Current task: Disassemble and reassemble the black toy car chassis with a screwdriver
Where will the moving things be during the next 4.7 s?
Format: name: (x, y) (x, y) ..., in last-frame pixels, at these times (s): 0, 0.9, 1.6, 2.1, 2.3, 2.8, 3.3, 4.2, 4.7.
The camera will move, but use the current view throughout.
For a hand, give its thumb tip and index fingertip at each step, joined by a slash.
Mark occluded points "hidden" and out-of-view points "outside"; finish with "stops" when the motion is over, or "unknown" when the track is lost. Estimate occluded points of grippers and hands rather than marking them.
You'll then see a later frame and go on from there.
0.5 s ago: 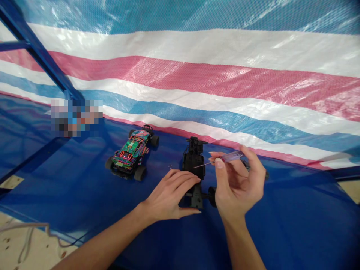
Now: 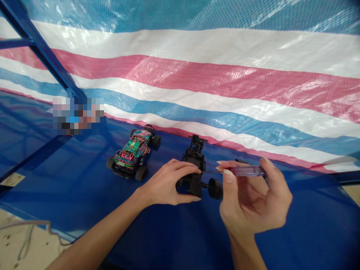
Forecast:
purple-handled screwdriver: (239, 172) (210, 172) (208, 174) (206, 174) (211, 175) (207, 179) (208, 178) (208, 173) (206, 176)
black toy car chassis: (193, 163) (186, 161) (186, 162) (185, 162) (188, 162) (188, 162) (187, 162) stops
black plastic axle cover: (195, 186) (187, 182) (187, 184) (188, 185) (190, 185) (188, 183) stops
rear axle with two black wheels: (197, 185) (187, 180) (187, 182) (188, 183) (190, 183) (190, 183) (189, 180) stops
left hand: (198, 202)/(203, 174) (194, 196)/(197, 171) stops
right hand: (221, 170)/(266, 158) (197, 175)/(226, 167) (196, 175)/(225, 167) (196, 175)/(222, 165) (201, 176)/(229, 168) (195, 178)/(214, 172) (198, 179)/(214, 169) (201, 179)/(218, 161) (198, 178)/(220, 162)

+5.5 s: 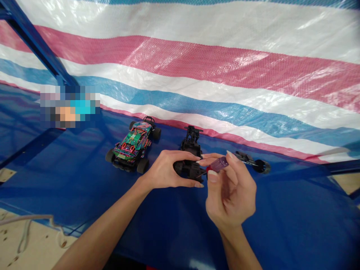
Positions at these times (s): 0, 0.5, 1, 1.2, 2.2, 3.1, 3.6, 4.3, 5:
purple-handled screwdriver: (216, 166) (221, 164) (223, 164) (222, 173) (227, 167) (221, 171) (221, 168) (220, 164) (217, 168)
right hand: (207, 172)/(230, 156) (211, 170)/(239, 153) (212, 171)/(242, 150) (202, 171)/(229, 158) (207, 170)/(240, 157) (202, 171)/(234, 158) (205, 169)/(238, 153) (212, 171)/(239, 150) (203, 172)/(229, 155)

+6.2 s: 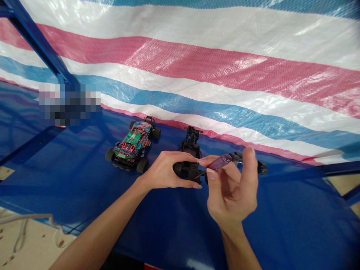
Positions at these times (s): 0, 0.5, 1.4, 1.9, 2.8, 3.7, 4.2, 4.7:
purple-handled screwdriver: (218, 164) (219, 165) (220, 164) (232, 165) (241, 161) (231, 159) stops
black plastic axle cover: (192, 173) (192, 173) (192, 172) (192, 175) (191, 185) stops
rear axle with two black wheels: (192, 171) (192, 171) (193, 172) (193, 175) (193, 183) stops
left hand: (201, 190)/(201, 164) (201, 190)/(200, 164) (200, 190)/(200, 164) (199, 192)/(200, 164) (179, 153)/(182, 154) (175, 161)/(179, 159) (175, 161)/(179, 161) (175, 159)/(178, 162)
right hand: (206, 170)/(240, 150) (208, 171)/(237, 152) (207, 170)/(237, 153) (217, 168)/(253, 149) (224, 160)/(263, 151) (218, 159)/(247, 148) stops

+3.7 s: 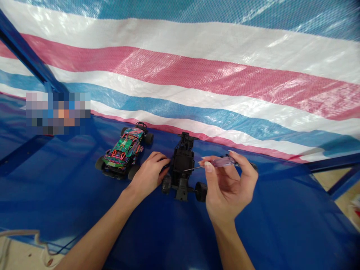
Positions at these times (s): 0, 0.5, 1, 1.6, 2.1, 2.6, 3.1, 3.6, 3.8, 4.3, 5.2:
purple-handled screwdriver: (217, 164) (216, 163) (217, 163) (221, 163) (225, 162) (223, 161) (223, 161) (223, 161) (223, 161) (225, 161) (205, 175)
black plastic axle cover: (182, 191) (182, 191) (182, 191) (182, 191) (182, 191) (182, 191) (182, 191) (182, 191) (182, 191) (182, 191) (183, 182)
rear axle with two black wheels: (184, 188) (184, 188) (184, 188) (184, 188) (184, 188) (184, 188) (184, 188) (184, 188) (184, 188) (184, 188) (184, 181)
left hand: (168, 166)/(172, 164) (167, 166)/(172, 166) (167, 164)/(171, 167) (166, 155)/(173, 153) (159, 158)/(171, 152) (159, 164)/(170, 154) (159, 162)/(170, 154) (159, 164)/(171, 153) (160, 163)/(171, 153) (167, 166)/(176, 158) (184, 198)/(180, 170)
right hand: (205, 164)/(230, 153) (204, 164)/(228, 152) (205, 164)/(230, 151) (211, 161)/(241, 151) (213, 160)/(240, 152) (212, 161)/(238, 151) (211, 161)/(238, 151) (212, 160)/(237, 151) (213, 161)/(237, 152) (216, 161)/(240, 150) (187, 187)/(189, 174)

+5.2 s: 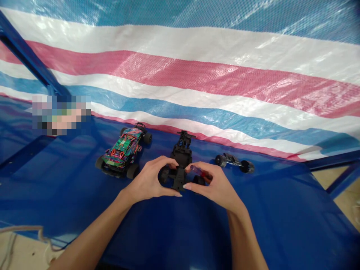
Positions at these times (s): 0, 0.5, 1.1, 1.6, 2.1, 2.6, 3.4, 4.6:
purple-handled screwdriver: (201, 173) (202, 173) (199, 173) (198, 173) (198, 175) (199, 172) (199, 174) (235, 173)
black plastic axle cover: (179, 180) (180, 181) (180, 183) (180, 182) (179, 184) (181, 182) (180, 184) (221, 164)
left hand: (181, 196)/(178, 169) (183, 197)/(177, 173) (184, 202)/(178, 175) (183, 200)/(177, 173) (183, 201)/(177, 175) (185, 199)/(177, 170) (185, 202)/(176, 174) (182, 182)/(180, 166)
right hand: (184, 185)/(186, 172) (186, 201)/(186, 172) (186, 196)/(187, 176) (185, 193)/(186, 175) (185, 195)/(186, 176) (186, 192)/(187, 175) (186, 195)/(186, 176) (227, 161)/(231, 168)

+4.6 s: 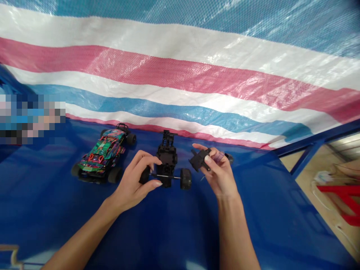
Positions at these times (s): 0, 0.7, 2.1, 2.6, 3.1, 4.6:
purple-handled screwdriver: (213, 167) (234, 168) (252, 177) (221, 151) (185, 145) (197, 159)
black toy car chassis: (166, 157) (172, 158) (172, 158) (171, 159) (165, 159) (170, 169)
rear axle with two black wheels: (166, 177) (211, 170) (223, 173) (219, 172) stops
left hand: (162, 180)/(161, 165) (206, 154)/(207, 154) (216, 183)/(222, 161) (184, 165)/(184, 157) (169, 173)/(170, 158) (163, 198)/(166, 175)
right hand: (204, 156)/(210, 162) (222, 166)/(227, 167) (241, 164)/(239, 169) (210, 146)/(205, 140) (178, 142)/(176, 139) (190, 150)/(192, 143)

